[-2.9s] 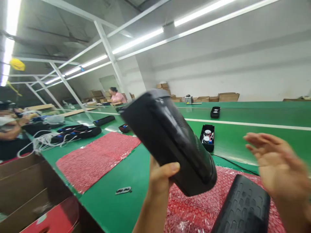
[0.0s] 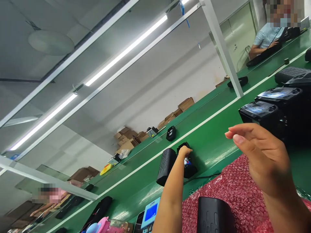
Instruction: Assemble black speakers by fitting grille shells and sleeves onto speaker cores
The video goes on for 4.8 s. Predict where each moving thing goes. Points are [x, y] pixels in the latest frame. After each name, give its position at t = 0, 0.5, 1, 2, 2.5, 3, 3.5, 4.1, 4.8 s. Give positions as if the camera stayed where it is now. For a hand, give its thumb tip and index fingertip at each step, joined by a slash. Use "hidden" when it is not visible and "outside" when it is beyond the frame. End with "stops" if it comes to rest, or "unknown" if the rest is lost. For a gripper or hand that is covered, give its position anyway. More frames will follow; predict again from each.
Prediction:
open speaker core with drivers and blue battery: [188, 162] [173, 156] outside outside stops
black textured speaker sleeve: [215, 217] [215, 217] [215, 217] outside outside outside outside outside outside
left hand: [191, 146]/[190, 147] [166, 142]/[170, 146] outside outside outside outside outside outside unknown
right hand: [234, 135]/[229, 132] [224, 140]/[220, 138] [197, 184]/[193, 179] outside outside outside outside outside outside

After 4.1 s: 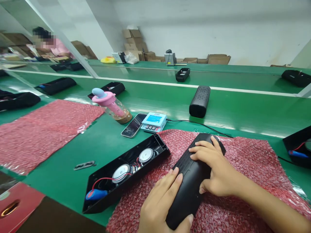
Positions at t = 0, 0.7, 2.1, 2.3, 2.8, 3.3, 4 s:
right hand: [199, 192]/[192, 163] [201, 185]/[190, 163] [203, 185]/[192, 164] [203, 184]/[192, 164] [203, 185]/[192, 164] [201, 187]/[192, 164] [208, 178]/[192, 163]

